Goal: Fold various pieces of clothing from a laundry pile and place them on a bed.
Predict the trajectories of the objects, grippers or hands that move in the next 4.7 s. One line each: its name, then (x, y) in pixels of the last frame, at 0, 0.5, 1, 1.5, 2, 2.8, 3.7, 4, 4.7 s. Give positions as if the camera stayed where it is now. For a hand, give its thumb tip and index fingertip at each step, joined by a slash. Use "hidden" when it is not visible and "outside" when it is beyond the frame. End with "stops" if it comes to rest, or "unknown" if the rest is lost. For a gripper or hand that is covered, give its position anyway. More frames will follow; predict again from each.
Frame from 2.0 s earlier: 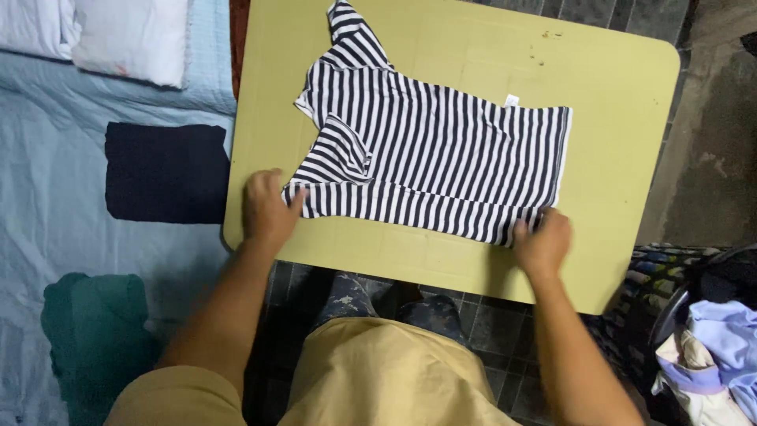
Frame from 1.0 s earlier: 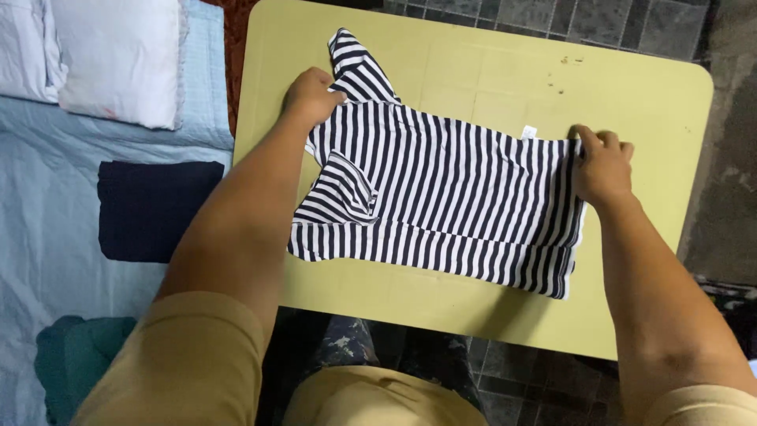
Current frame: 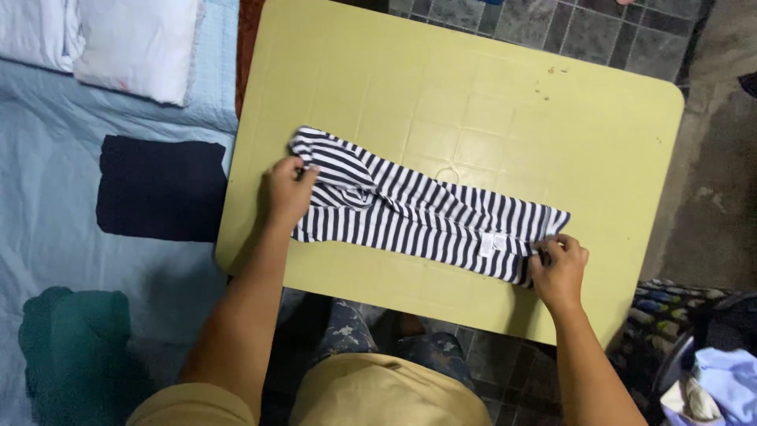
black and white striped shirt: (423, 219) (425, 228) (431, 228) (432, 223) (450, 228) (364, 205) (364, 204) (370, 200) (398, 226)
left hand: (316, 169)/(305, 167) (311, 204)/(303, 197) (332, 198)/(318, 170) (362, 197)/(357, 161) (355, 221)/(344, 187) (325, 186)/(322, 187) (349, 209)/(351, 177) (368, 213)/(369, 177) (345, 212)/(314, 186)
right hand: (536, 259)/(539, 246) (534, 269)/(532, 260) (542, 253)/(567, 250) (540, 238)/(564, 251) (559, 252)/(571, 246) (314, 250)/(331, 222) (369, 210)/(386, 183) (374, 215)/(391, 185) (433, 236)/(446, 232)

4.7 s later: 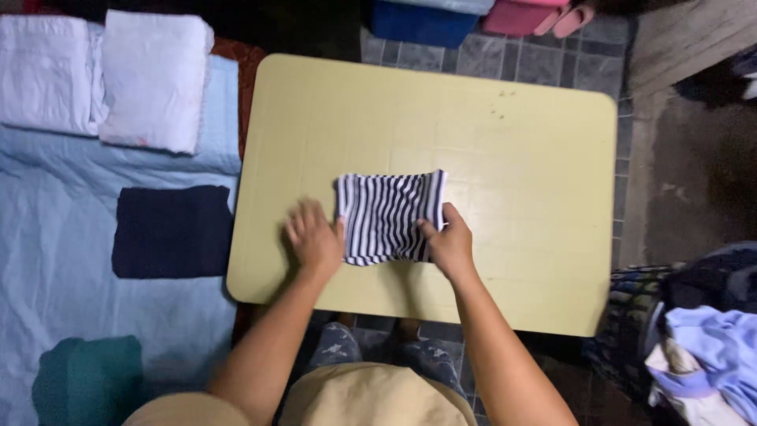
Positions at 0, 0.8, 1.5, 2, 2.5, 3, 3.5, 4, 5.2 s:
black and white striped shirt: (389, 218) (446, 336) (223, 310) (28, 228) (64, 213) (40, 243) stops
periwinkle blue garment: (716, 349) (716, 349) (716, 349) (716, 349) (716, 349) (716, 349) (716, 349) (716, 349) (563, 295)
left hand: (342, 221)/(313, 202) (422, 262)/(477, 251) (218, 299)/(227, 267) (35, 256)/(37, 224) (68, 240)/(42, 231) (159, 259)/(159, 245) (239, 254)/(244, 232) (460, 313)/(468, 287) (669, 381)/(665, 366)
right hand: (420, 224)/(431, 220) (508, 311)/(492, 293) (273, 267)/(271, 242) (106, 205)/(104, 203) (172, 202)/(160, 188) (248, 264)/(251, 256) (347, 292)/(348, 274) (611, 359)/(614, 342) outside/(706, 412)

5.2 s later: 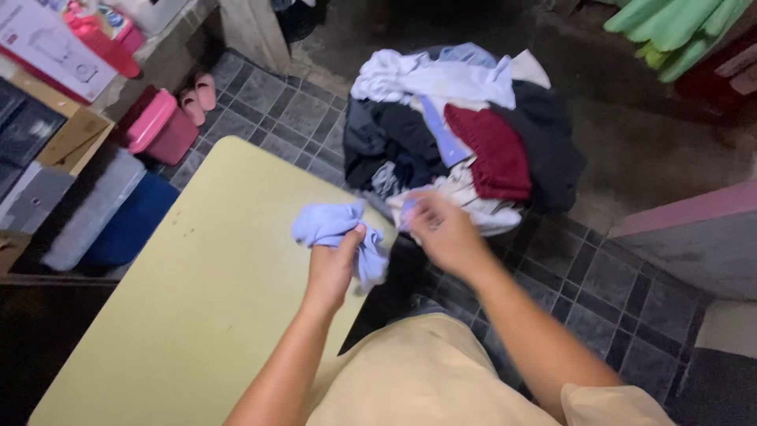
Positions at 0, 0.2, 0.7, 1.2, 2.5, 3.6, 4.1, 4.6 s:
maroon shorts: (491, 151) (491, 151) (492, 105) (516, 112) (109, 393) (208, 349) (197, 357) (125, 363)
periwinkle blue garment: (341, 234) (364, 181) (411, 148) (401, 149) stops
left hand: (359, 228)/(360, 218) (411, 174)/(404, 175) (465, 168)/(430, 148) (493, 123)/(452, 83) outside outside/(223, 425) outside outside
right hand: (409, 220)/(408, 202) (506, 139)/(528, 111) (492, 146)/(497, 115) (556, 101)/(522, 96) (177, 276)/(165, 272) (282, 299)/(272, 292) (256, 284)/(247, 276) (181, 240)/(167, 242)

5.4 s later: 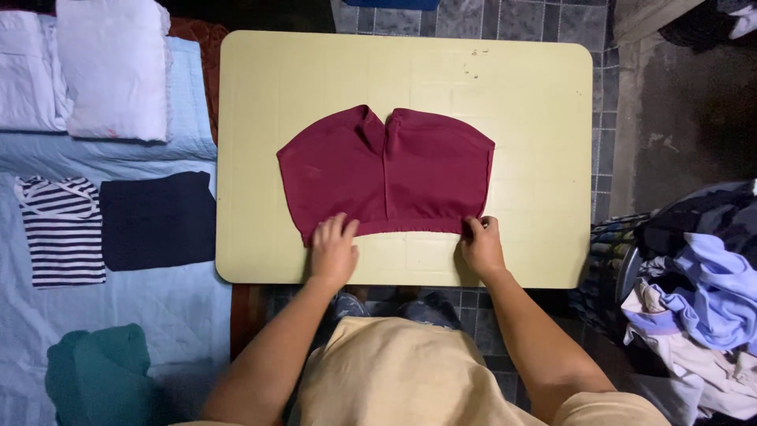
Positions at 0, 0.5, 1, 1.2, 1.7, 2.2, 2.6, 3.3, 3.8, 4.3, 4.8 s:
maroon shorts: (386, 175) (390, 170) (402, 178) (402, 205) (374, 228) (381, 179) (387, 175) (391, 225) (387, 224) (387, 210) (391, 201)
left hand: (354, 247)/(354, 220) (401, 233)/(394, 202) (376, 170)/(386, 153) (367, 163)/(382, 160) (349, 187)/(363, 184) (322, 141)/(321, 136) (355, 230)/(347, 214) (365, 275)/(362, 256) (360, 222)/(346, 208) (360, 207)/(348, 196) (356, 195)/(355, 183)
right hand: (466, 240)/(467, 217) (471, 213)/(476, 206) (481, 212)/(478, 201) (458, 233)/(450, 212) (397, 258)/(398, 228) (446, 188)/(454, 181) (452, 221)/(451, 215) (444, 270)/(440, 257) (435, 239)/(431, 218) (424, 209)/(428, 199) (434, 194)/(433, 190)

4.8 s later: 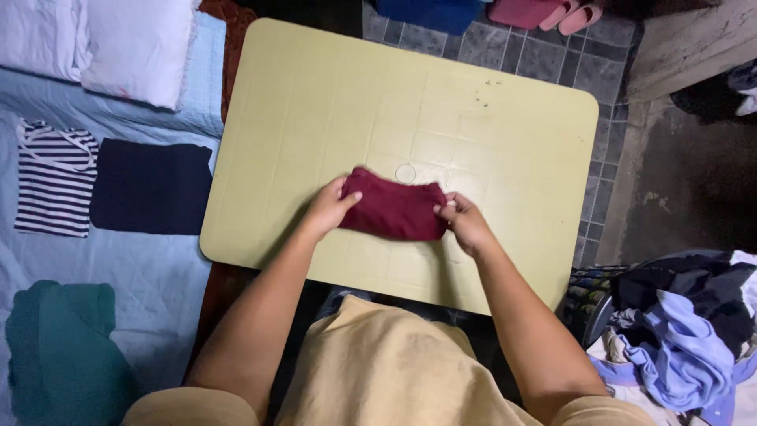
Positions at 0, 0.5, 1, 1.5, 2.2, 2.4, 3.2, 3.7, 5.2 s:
maroon shorts: (394, 206) (411, 159) (406, 191) (406, 193) (407, 188) (406, 200) (412, 196) (415, 178) (89, 154)
left hand: (360, 193)/(362, 182) (361, 206)/(353, 197) (374, 184)/(348, 172) (375, 160)/(359, 151) (377, 212)/(361, 200) (381, 237)/(362, 214) (380, 199)/(377, 177) (392, 170)/(372, 150) outside
right hand: (436, 207)/(436, 203) (471, 212)/(477, 206) (427, 255)/(445, 209) (435, 269)/(432, 242) (438, 267)/(436, 238) (438, 273)/(434, 244) (466, 189)/(456, 183) (449, 187)/(478, 176) (12, 156)/(16, 154)

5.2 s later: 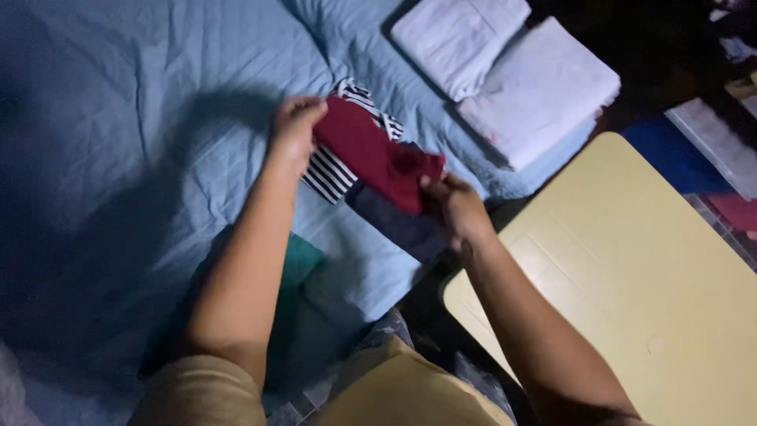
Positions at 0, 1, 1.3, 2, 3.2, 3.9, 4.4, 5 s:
maroon shorts: (376, 154) (374, 257) (357, 269) (336, 232) (336, 232) (336, 232) hidden hidden
dark green garment: (242, 296) (242, 296) (242, 296) (233, 252) (236, 317) hidden hidden hidden
left hand: (323, 105)/(319, 101) (332, 228)/(333, 219) (330, 255)/(313, 230) (295, 263)/(250, 217) (483, 356)/(486, 327) outside outside outside
right hand: (424, 178)/(420, 174) (414, 299)/(411, 290) (398, 319)/(398, 308) (426, 326)/(430, 319) outside outside outside outside

